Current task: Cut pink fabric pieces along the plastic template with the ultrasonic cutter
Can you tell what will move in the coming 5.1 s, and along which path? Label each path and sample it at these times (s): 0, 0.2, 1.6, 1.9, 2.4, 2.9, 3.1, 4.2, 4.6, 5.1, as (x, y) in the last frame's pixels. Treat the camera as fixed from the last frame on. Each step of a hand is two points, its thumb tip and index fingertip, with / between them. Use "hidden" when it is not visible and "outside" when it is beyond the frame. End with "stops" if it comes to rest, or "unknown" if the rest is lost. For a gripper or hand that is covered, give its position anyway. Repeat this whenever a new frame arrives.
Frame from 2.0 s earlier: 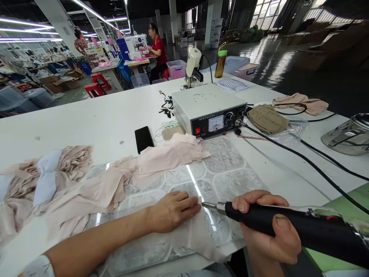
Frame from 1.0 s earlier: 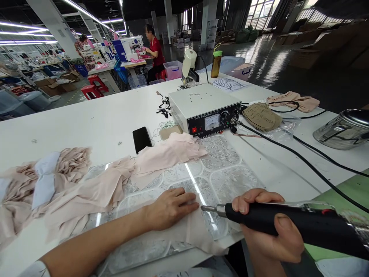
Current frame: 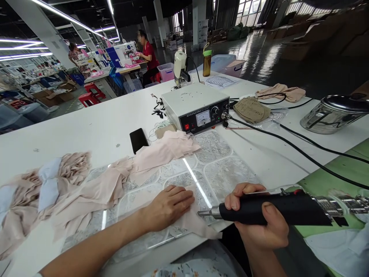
black handheld ultrasonic cutter: (274, 210) (274, 213) (279, 211) (271, 208) (270, 207) (271, 208) (262, 207) (267, 209) (259, 205) (253, 202)
sheer pink fabric piece: (183, 221) (184, 222) (181, 221) (181, 221) (181, 221) (171, 204) (168, 204) (168, 203) (168, 202) (167, 199)
left hand: (190, 207)/(197, 201) (190, 209)/(197, 202) (188, 214)/(195, 209) (188, 214)/(195, 209) (188, 213)/(194, 208) (183, 210)/(191, 202) (182, 212)/(191, 203) (184, 218)/(192, 206) (184, 217)/(192, 206) (182, 211)/(191, 201)
right hand: (266, 205)/(248, 195) (269, 209)/(250, 198) (270, 205)/(252, 192) (263, 204)/(246, 191) (261, 200)/(246, 193) (265, 203)/(247, 192) (256, 201)/(240, 191) (260, 205)/(245, 194) (252, 202)/(240, 192) (244, 196)/(235, 190)

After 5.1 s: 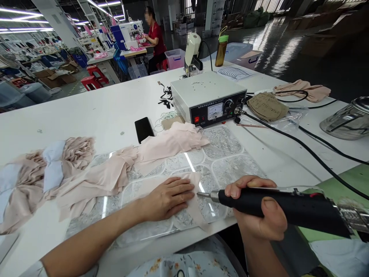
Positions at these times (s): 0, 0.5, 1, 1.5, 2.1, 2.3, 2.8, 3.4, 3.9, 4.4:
black handheld ultrasonic cutter: (277, 207) (286, 215) (286, 218) (287, 219) (288, 219) (297, 225) (300, 236) (292, 232) (299, 239) hidden
sheer pink fabric piece: (173, 191) (173, 189) (171, 189) (172, 187) (171, 187) (172, 187) (171, 187) (169, 187) (169, 184) (170, 182)
left hand: (188, 205)/(198, 196) (184, 215)/(194, 206) (186, 218)/(196, 208) (185, 218)/(194, 209) (185, 221)/(194, 209) (186, 223)/(195, 210) (187, 227)/(197, 214) (187, 228)/(197, 215) (185, 225)/(198, 208) (186, 222)/(193, 207)
right hand: (266, 199)/(254, 191) (279, 209)/(258, 196) (276, 209)/(258, 197) (278, 212)/(259, 199) (281, 212)/(262, 197) (296, 221)/(273, 202) (299, 235)/(275, 213) (285, 230)/(265, 211) (288, 230)/(266, 216) unknown

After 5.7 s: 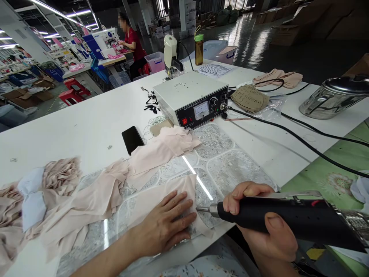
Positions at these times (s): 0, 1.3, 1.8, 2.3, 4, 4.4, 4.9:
black handheld ultrasonic cutter: (280, 218) (280, 216) (276, 219) (271, 216) hidden hidden hidden
sheer pink fabric piece: (165, 195) hidden (166, 195) (165, 196) (152, 228) (112, 221) (112, 221)

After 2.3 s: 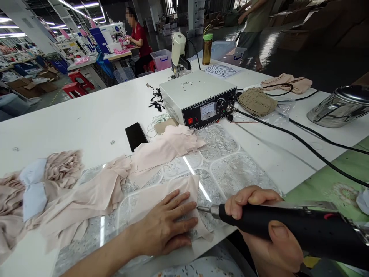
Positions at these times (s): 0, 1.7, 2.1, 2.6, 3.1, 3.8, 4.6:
black handheld ultrasonic cutter: (285, 224) hidden hidden hidden (285, 222) (278, 203) (286, 202)
sheer pink fabric piece: (168, 195) (152, 226) (112, 216) stops
sheer pink fabric piece: hidden hidden hidden (154, 167) (159, 209) (161, 205) (162, 204)
left hand: (190, 244)/(198, 222) (126, 228)/(132, 229) (141, 199)/(144, 199) (159, 172)/(161, 173) (170, 208)/(176, 201) (181, 219)/(192, 202) (186, 219)/(197, 199)

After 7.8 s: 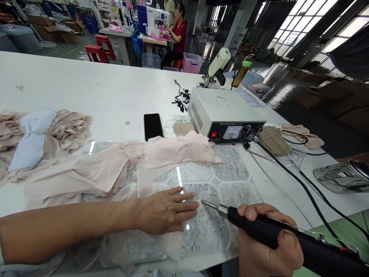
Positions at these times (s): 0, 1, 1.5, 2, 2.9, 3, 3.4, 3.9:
black handheld ultrasonic cutter: (284, 236) (290, 247) (298, 252) (303, 260) (308, 266) (308, 266) (315, 275) outside
sheer pink fabric piece: (163, 208) (164, 209) (163, 213) (164, 212) (165, 210) (166, 210) (167, 203) (170, 201)
left hand: (185, 231)/(198, 215) (184, 231)/(198, 216) (183, 238)/(195, 221) (178, 229)/(184, 222) (178, 229)/(194, 225) (179, 229)/(193, 227) (180, 216)/(182, 219) (184, 218)/(191, 216)
right hand: (282, 233)/(270, 222) (288, 241)/(273, 230) (296, 248)/(280, 235) (306, 259)/(296, 245) (319, 271)/(305, 250) (318, 271)/(302, 251) outside/(305, 256) outside/(312, 262)

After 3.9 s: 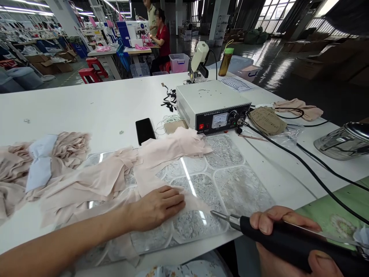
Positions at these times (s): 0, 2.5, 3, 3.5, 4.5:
black handheld ultrasonic cutter: (303, 248) hidden hidden hidden (284, 233)
sheer pink fabric piece: (164, 196) (162, 187) stops
left hand: (178, 209)/(186, 207) (188, 229)/(202, 215) (188, 233)/(206, 219) stops

